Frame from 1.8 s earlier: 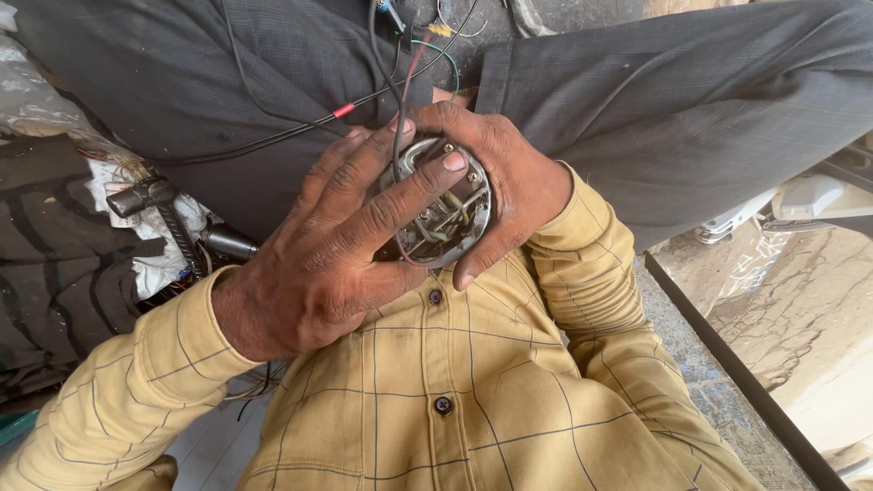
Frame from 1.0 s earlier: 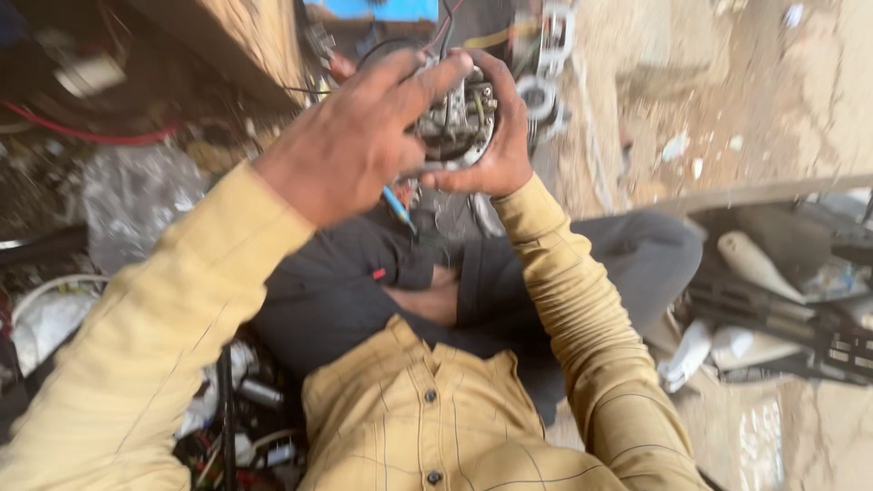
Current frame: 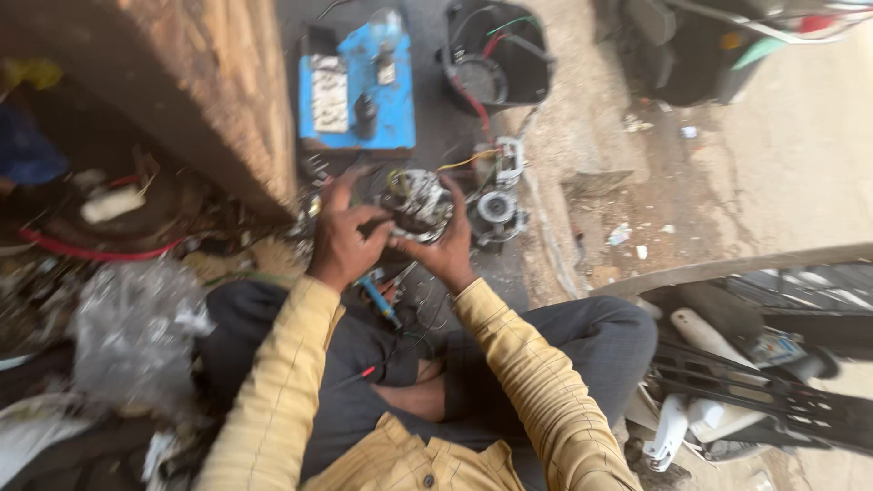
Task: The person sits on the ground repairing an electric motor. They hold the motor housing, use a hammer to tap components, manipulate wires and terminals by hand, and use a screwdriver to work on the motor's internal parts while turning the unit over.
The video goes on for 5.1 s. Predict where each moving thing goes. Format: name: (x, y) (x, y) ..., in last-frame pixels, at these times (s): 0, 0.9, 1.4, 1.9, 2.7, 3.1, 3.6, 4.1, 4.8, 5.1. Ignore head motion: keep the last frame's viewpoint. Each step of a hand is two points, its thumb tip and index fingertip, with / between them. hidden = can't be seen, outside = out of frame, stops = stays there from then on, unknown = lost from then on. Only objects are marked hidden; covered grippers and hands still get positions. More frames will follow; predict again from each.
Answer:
electric motor with round metal housing and wires: (415, 205) (423, 197) (428, 194) (425, 193) (416, 186) (415, 188) (412, 190) (418, 202) stops
left hand: (388, 224)/(386, 214) (388, 216)/(383, 205) (393, 209)/(390, 202) (387, 205)/(384, 198) (373, 197)/(370, 192) (382, 207)/(380, 190) (387, 218)/(384, 203) (446, 301)/(448, 288) outside/(169, 485) (172, 486)/(157, 471)
right hand: (388, 242)/(440, 171) (416, 238)/(452, 172) (417, 235)/(457, 174) (410, 232)/(452, 168) (408, 228)/(442, 162) (406, 230)/(438, 166) (405, 239)/(440, 164) (455, 266)/(437, 266) (411, 297)/(413, 282) (406, 269)/(455, 214)

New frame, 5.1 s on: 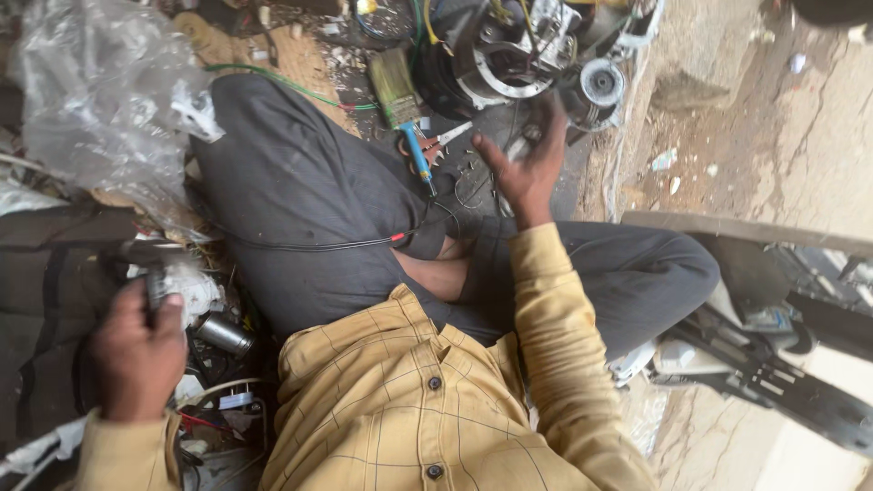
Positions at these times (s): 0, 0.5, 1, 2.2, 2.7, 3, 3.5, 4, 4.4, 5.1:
electric motor with round metal housing and wires: (511, 44) (520, 45) (521, 31) (533, 26) (531, 35) (524, 34) (524, 41) (523, 34) (514, 45) (522, 46)
claw hammer with ribbed steel handle: (154, 297) (382, 175) (408, 159) (407, 128) (390, 98) (371, 72) (364, 72) (381, 111) (340, 98) (335, 74)
left hand: (179, 293)/(162, 275) (395, 140)/(408, 134) (392, 121)/(409, 110) (404, 102)/(418, 97) (393, 72)/(403, 60) (390, 58)/(395, 11) (379, 62)/(381, 7) (383, 137)/(403, 63) (369, 114)/(401, 99) (372, 88)/(382, 76)
right hand: (469, 128)/(548, 75) (476, 103)/outside (483, 80)/outside (494, 66)/outside (505, 81)/outside (510, 88)/outside (512, 93)/outside (494, 90)/outside (498, 96)/outside (511, 93)/outside

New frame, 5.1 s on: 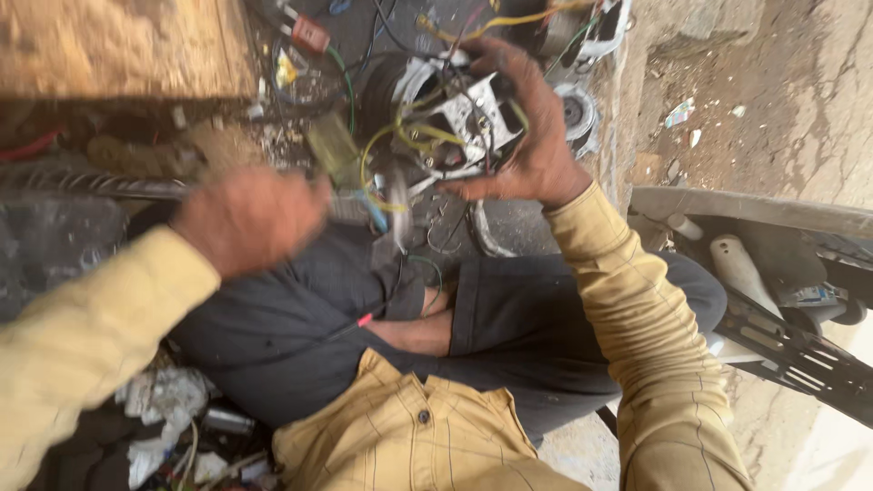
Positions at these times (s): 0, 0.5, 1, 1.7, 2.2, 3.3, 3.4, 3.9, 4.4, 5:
electric motor with round metal housing and wires: (460, 120) (452, 117) (450, 107) (452, 109) (445, 113) stops
claw hammer with ribbed steel handle: (259, 202) (262, 211) (267, 211) (251, 185) (265, 203) (202, 195) (205, 193) (211, 200) (220, 196) (226, 181)
left hand: (303, 204)/(312, 188) (310, 220)/(334, 194) (327, 237)/(345, 213) (297, 202)/(314, 181) (331, 223)/(354, 198) (255, 204)/(263, 181) (263, 202)/(271, 176) (283, 215)/(262, 186) (288, 160)/(260, 146) (277, 162)/(252, 141)
right hand: (450, 190)/(485, 50) (454, 192)/(478, 48) (453, 191)/(471, 38) (416, 182)/(503, 50) (417, 180)/(494, 54) (475, 205)/(533, 108) (490, 213)/(524, 157) (423, 230)/(431, 215) (439, 222)/(441, 212) (514, 136)/(505, 145)

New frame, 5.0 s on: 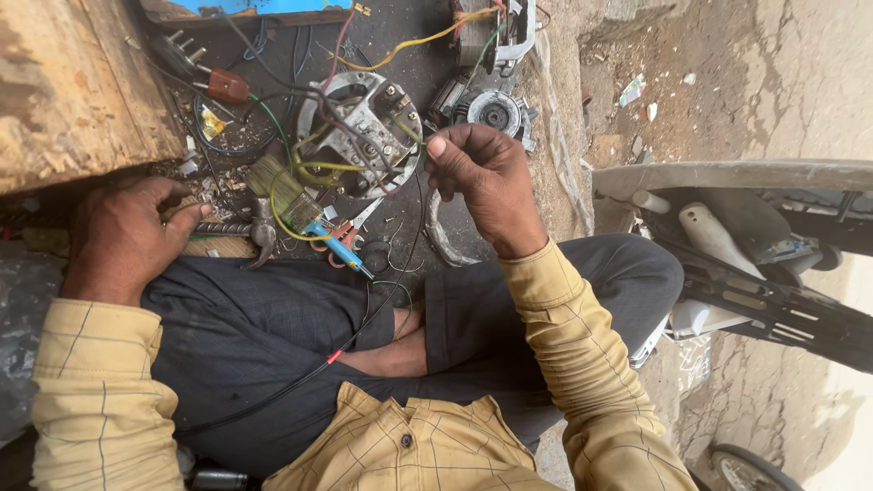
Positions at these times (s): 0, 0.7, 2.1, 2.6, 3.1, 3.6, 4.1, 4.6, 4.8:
claw hammer with ribbed steel handle: (170, 229) (138, 265) stops
left hand: (216, 203)/(188, 186) (84, 209)/(147, 198) outside (190, 354)/(219, 322) (196, 343)/(218, 315) (202, 335)/(223, 309) (214, 293)/(236, 281) (250, 280)/(257, 257) (334, 249)/(260, 186)
right hand: (435, 141)/(431, 150) (430, 129)/(438, 123) (429, 125)/(429, 127) (415, 148)/(420, 137) (408, 149)/(413, 139) (404, 138)/(411, 133) (401, 114)/(414, 54) (402, 121)/(416, 103) (390, 137)/(410, 116)

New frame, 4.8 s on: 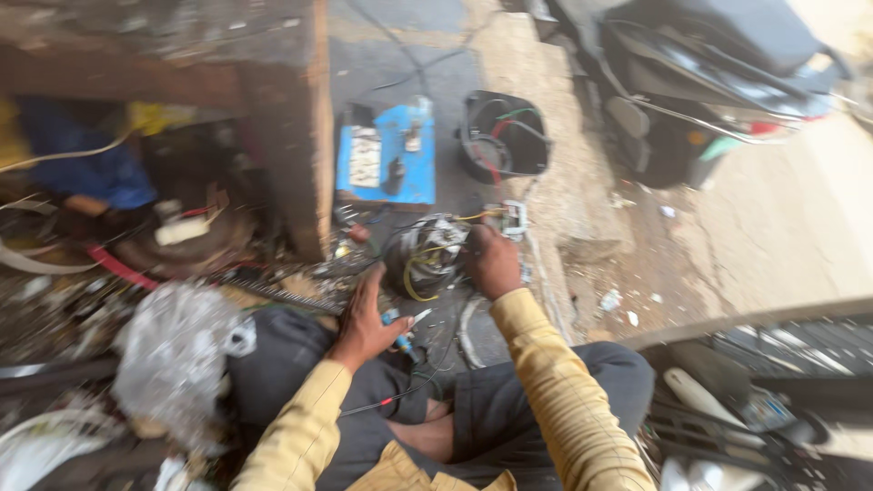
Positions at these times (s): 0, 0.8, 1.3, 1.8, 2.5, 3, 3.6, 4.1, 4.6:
left hand: (411, 314)/(382, 265) (443, 280)/(424, 224) (446, 280)/(424, 216) (443, 285)/(421, 215) unknown
right hand: (458, 245)/(470, 235) (464, 255)/(467, 244) (463, 250)/(471, 243) (479, 269)/(484, 253) (416, 281)/(452, 232) (414, 274)/(455, 246) (431, 326)/(427, 308) (436, 307)/(437, 294) (426, 297)/(475, 250)

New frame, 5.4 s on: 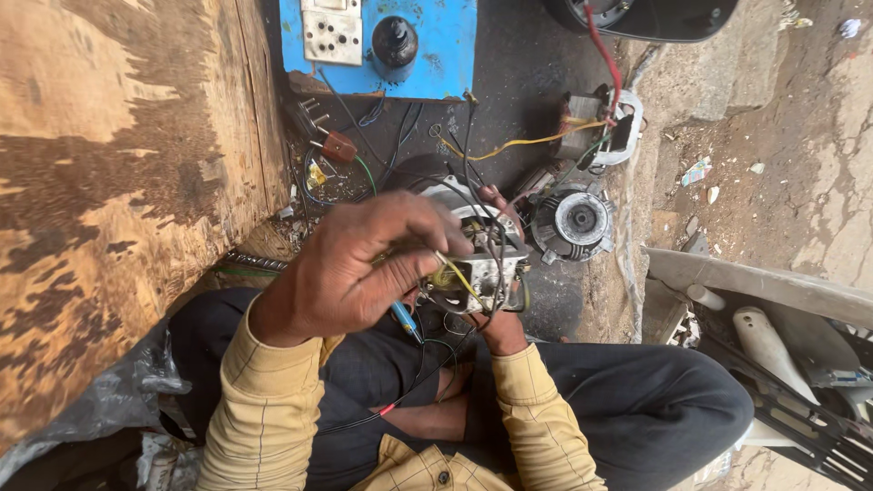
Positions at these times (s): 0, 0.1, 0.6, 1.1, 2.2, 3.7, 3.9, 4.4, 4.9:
electric motor with round metal housing and wires: (471, 252) (472, 249) (464, 256) (462, 264) (469, 246) (455, 241) (456, 247) (467, 246) (472, 242)
left hand: (434, 247)/(430, 235) (425, 223)/(418, 210) (412, 255)/(426, 232) (419, 261)/(437, 233) (425, 238)/(443, 225) (409, 225)/(425, 214) (414, 230)/(435, 218) (423, 231)/(435, 220) (435, 235)/(441, 227)
right hand: (436, 272)/(491, 206) (426, 274)/(468, 212) (448, 260)/(494, 201) (458, 262)/(490, 208) (430, 276)/(459, 222) (427, 295)/(484, 190) (427, 299)/(483, 191) (428, 286)/(464, 206) (427, 285)/(458, 218)

